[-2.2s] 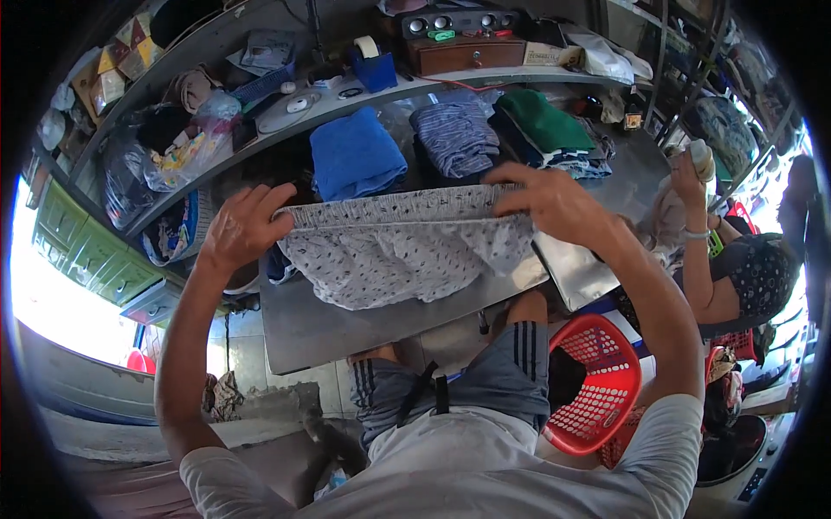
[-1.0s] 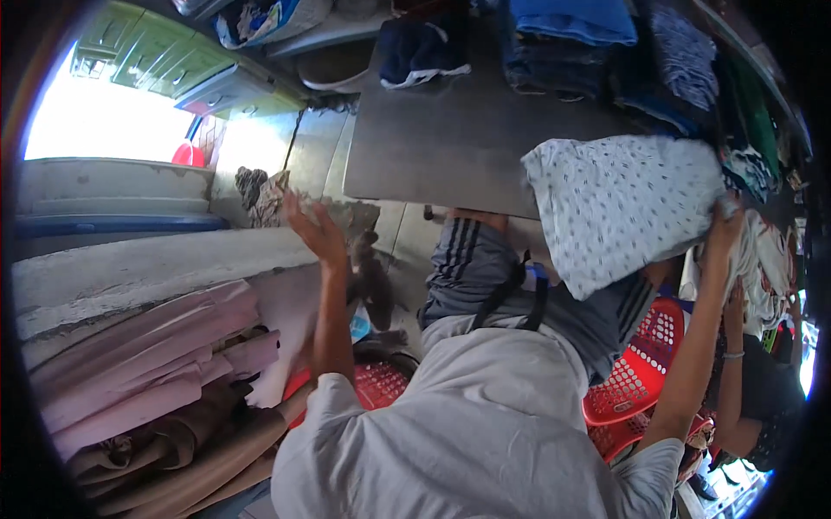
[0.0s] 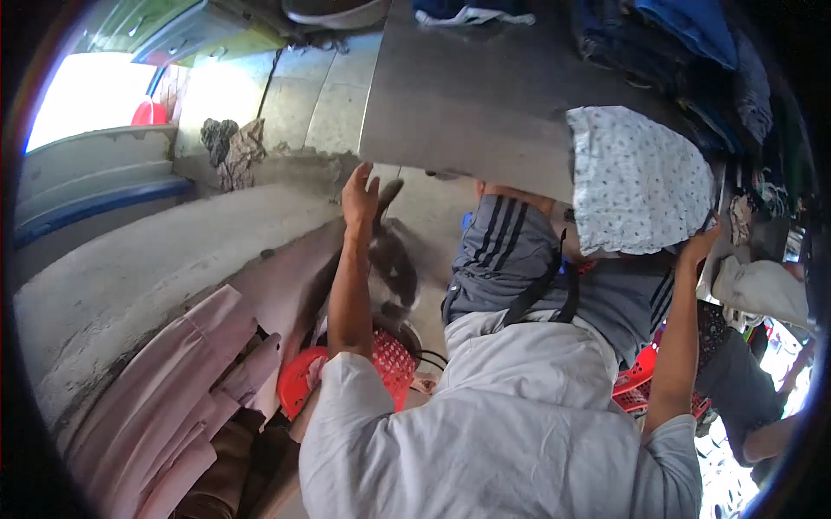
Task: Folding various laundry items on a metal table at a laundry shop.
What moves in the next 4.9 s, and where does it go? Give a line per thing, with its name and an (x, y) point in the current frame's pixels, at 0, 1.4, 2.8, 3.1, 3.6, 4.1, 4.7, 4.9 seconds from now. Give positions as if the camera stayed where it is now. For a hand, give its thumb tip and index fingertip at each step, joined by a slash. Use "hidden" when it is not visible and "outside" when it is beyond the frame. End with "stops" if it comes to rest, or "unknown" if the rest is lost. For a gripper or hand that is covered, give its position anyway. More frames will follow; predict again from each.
white patterned shorts: (636, 182) (631, 177) (589, 141) (590, 141) (593, 146) (610, 157) (567, 128) (569, 123)
left hand: (374, 179)/(362, 166) (577, 91)/(611, 57) (456, 140)/(448, 133) (488, 122)/(473, 123) (473, 185)/(471, 156) (477, 2)/outside (502, 86)/(494, 51) (519, 127)/(527, 89)
right hand: (697, 212)/(715, 212) (677, 206)/(704, 194) (666, 221)/(675, 210) (665, 198)/(662, 190) (642, 230)/(663, 207) (725, 202)/(733, 177) (632, 168)/(650, 145) (633, 161)/(652, 140)

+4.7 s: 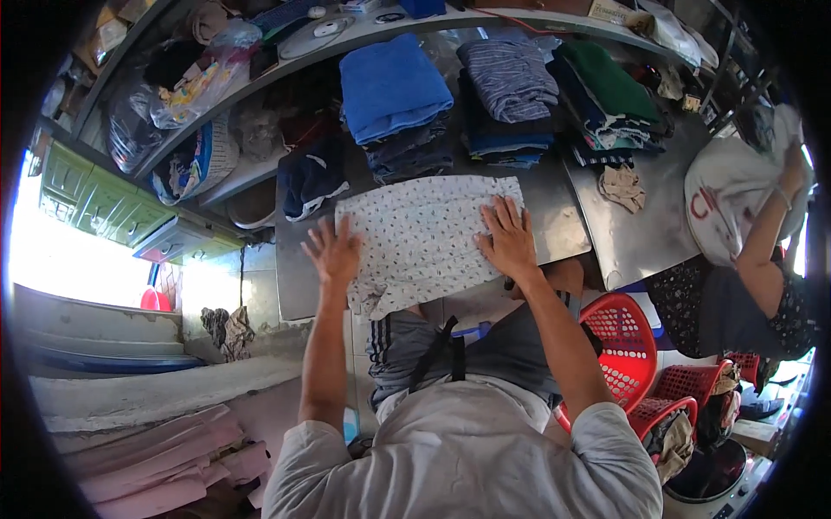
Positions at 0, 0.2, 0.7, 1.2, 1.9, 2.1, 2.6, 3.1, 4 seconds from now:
white patterned shorts: (422, 240) (422, 236) (425, 225) (435, 229) (457, 226) (460, 246) (469, 231) (454, 235) (458, 232)
left hand: (360, 239)/(345, 217) (369, 262)/(361, 236) (366, 277)/(357, 273) (362, 258)/(347, 245) (416, 233)/(421, 208) (400, 295)/(414, 266) (421, 228)/(417, 230) (427, 226)/(418, 230) (427, 218)/(401, 192)
right hand: (481, 235)/(486, 208) (479, 230)/(486, 203) (482, 231)/(486, 207) (390, 316)/(384, 279) (432, 286)/(431, 266) (471, 303)/(464, 289) (510, 226)/(503, 229) (483, 220)/(493, 197) (489, 222)/(504, 206)

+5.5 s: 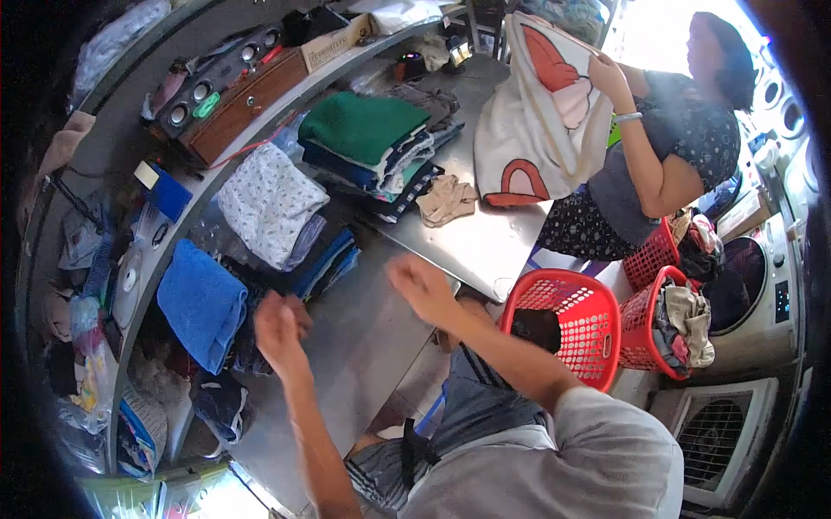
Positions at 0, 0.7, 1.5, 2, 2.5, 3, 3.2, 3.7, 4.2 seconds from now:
left hand: (289, 310)/(277, 298) (362, 357)/(359, 357) (360, 356)/(358, 357) (360, 356)/(358, 357) (359, 357)/(357, 357) (354, 358)/(349, 358) (351, 360)/(346, 359) (352, 368)/(348, 368) (358, 368)/(355, 369)
right hand: (390, 278)/(387, 272) (452, 372)/(454, 367) (455, 369)/(454, 366) (456, 372)/(454, 368) (456, 375)/(456, 372) (426, 404)/(430, 400) (475, 353)/(476, 342) (521, 365)/(523, 357) (518, 354)/(522, 355)

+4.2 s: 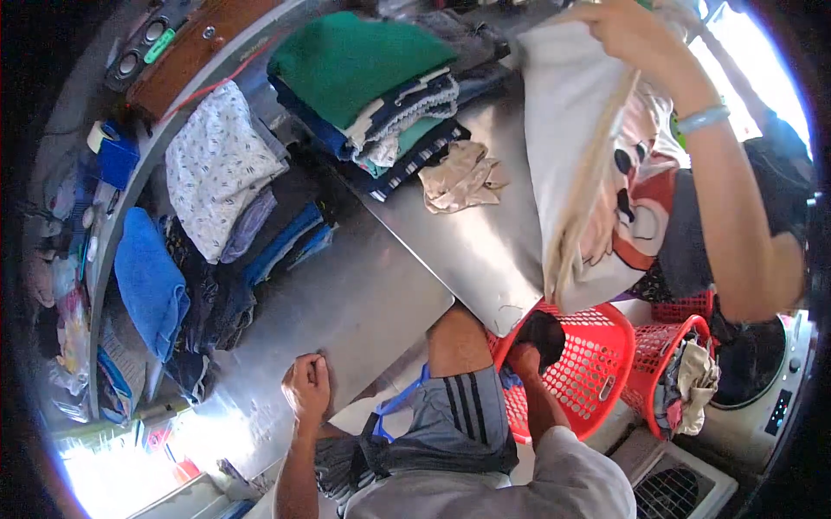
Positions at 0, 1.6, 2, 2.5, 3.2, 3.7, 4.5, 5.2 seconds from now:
black shorts: (539, 337) (230, 491) hidden (269, 515) (282, 384) (290, 381) (275, 398) (281, 383)
left hand: (320, 360)/(317, 361) (204, 450)/(180, 440) unknown
right hand: (513, 352)/(516, 354) (257, 425)/(238, 414) outside (296, 495)/(285, 485) (324, 356)/(312, 329) (345, 347)/(333, 310) (310, 324)/(288, 303) (341, 422)/(311, 381)

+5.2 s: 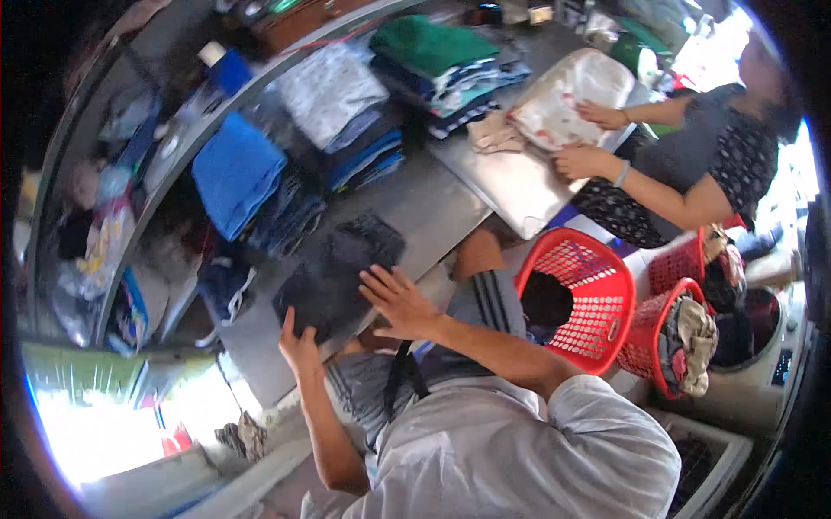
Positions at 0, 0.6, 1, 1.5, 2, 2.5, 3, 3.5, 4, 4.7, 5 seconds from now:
black shorts: (338, 275) (366, 266) (364, 269) (370, 282) (388, 231) (322, 83) (329, 79) stops
left hand: (313, 328)/(296, 305) (375, 258)/(382, 235) (362, 247)/(363, 225) (357, 277)/(363, 240) (356, 232)/(349, 216) (309, 95)/(309, 106) (296, 93)/(285, 100) (425, 248)/(420, 222) (421, 246)/(420, 222) (421, 251)/(419, 226) (424, 253)/(420, 227)
right hand: (379, 334)/(361, 285) (382, 328)/(383, 316) (373, 285)/(376, 247) (418, 251)/(403, 232) (479, 183)/(483, 163) (476, 182)/(480, 163) (476, 180)/(480, 163) (515, 270)/(516, 257) (567, 369)/(571, 364) stops

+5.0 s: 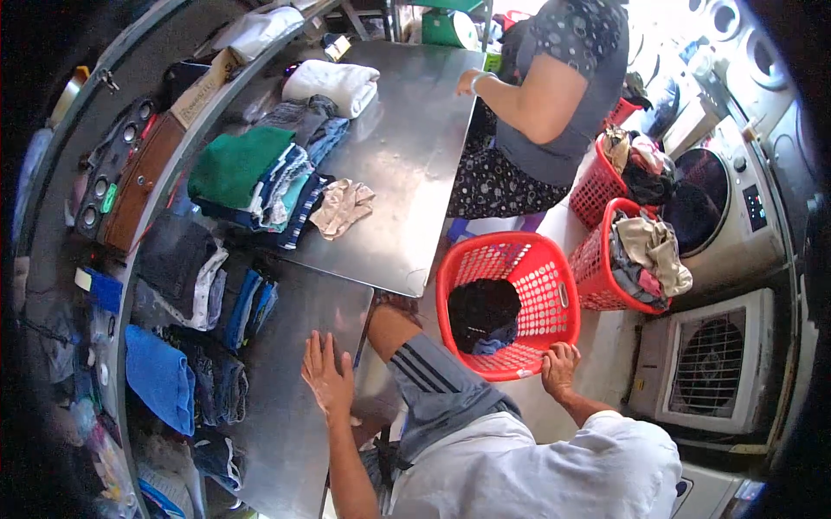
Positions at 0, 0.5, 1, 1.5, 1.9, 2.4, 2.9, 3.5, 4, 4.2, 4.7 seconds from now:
red plastic laundry basket: (508, 306) (508, 305) (507, 306) (494, 292) stops
right hand: (545, 359)/(546, 354) (546, 358)/(548, 354) (542, 359)/(543, 355) (511, 352)/(513, 352) stops

